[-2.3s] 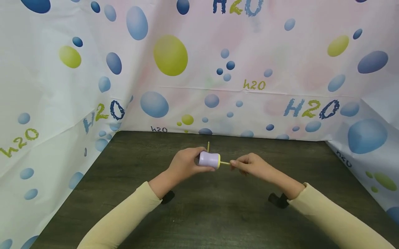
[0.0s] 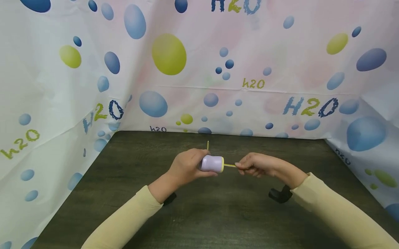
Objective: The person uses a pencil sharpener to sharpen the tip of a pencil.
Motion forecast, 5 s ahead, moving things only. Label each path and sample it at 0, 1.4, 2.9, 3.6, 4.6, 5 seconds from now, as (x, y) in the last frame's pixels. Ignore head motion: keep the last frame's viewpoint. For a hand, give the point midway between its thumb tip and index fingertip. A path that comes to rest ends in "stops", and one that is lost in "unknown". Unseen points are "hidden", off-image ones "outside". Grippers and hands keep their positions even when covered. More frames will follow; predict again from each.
lavender pencil sharpener with yellow lid: (213, 164) (205, 157) (204, 160) (205, 160) (206, 162) (204, 157)
yellow pencil: (237, 167) (229, 161) stops
left hand: (212, 165) (206, 160) (204, 163) (206, 163) (206, 165) (205, 160)
right hand: (239, 170) (231, 166) (231, 160) (226, 163) (232, 160) (227, 164)

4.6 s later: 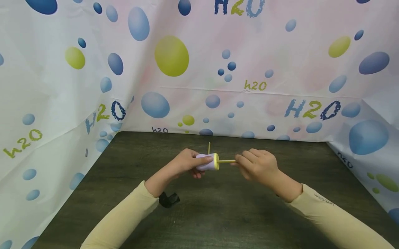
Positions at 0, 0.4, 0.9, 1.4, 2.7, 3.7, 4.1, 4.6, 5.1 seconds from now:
right hand: (234, 159) (229, 165) (228, 165) (234, 164) (232, 162) (229, 156) (231, 160) (233, 170) (233, 156)

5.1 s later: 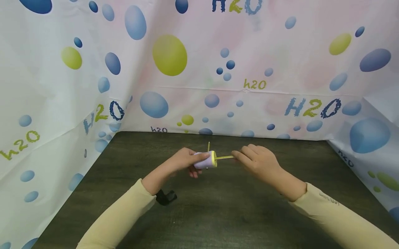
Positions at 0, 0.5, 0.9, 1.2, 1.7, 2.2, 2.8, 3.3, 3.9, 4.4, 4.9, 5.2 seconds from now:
yellow pencil: (229, 157) (232, 167) (230, 157) (230, 163) (232, 164) (234, 158) (230, 157) (233, 163) (234, 162) (235, 169) (231, 163) (231, 159)
right hand: (232, 157) (231, 171) (229, 159) (231, 160) (229, 168) (231, 160) (227, 157) (230, 166) (232, 164) (235, 173) (232, 159) (228, 159)

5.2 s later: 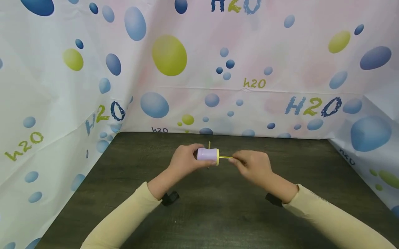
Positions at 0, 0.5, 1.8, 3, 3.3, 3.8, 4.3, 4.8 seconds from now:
lavender pencil sharpener with yellow lid: (208, 156) (208, 160) (205, 158) (204, 160) (203, 161) (203, 163) (202, 164) (195, 159)
yellow pencil: (231, 158) (232, 164) (228, 158) (228, 163) (228, 164) (228, 166) (228, 167) (231, 164)
left hand: (210, 159) (209, 163) (207, 161) (204, 162) (203, 164) (202, 165) (201, 166) (194, 160)
right hand: (228, 158) (228, 168) (228, 161) (227, 166) (228, 168) (231, 171) (231, 173) (237, 169)

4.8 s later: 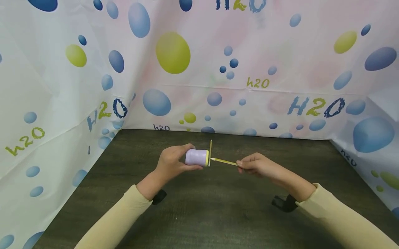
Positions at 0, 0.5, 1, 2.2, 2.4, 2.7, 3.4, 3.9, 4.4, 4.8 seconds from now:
lavender pencil sharpener with yellow lid: (198, 158) (194, 157) (191, 158) (184, 159) stops
yellow pencil: (234, 164) (239, 164) (243, 161) (246, 155) (244, 154) (242, 153) (239, 151) stops
left hand: (196, 159) (193, 159) (190, 160) (185, 162) stops
right hand: (239, 169) (245, 170) (247, 168) (245, 158) (243, 156) (241, 155) stops

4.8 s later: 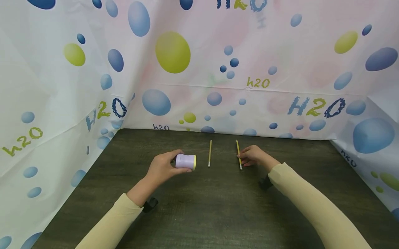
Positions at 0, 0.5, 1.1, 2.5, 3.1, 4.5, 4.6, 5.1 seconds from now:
right hand: (238, 155) (238, 155) (237, 157) (239, 153) (240, 149) (214, 152) (214, 152) (212, 156)

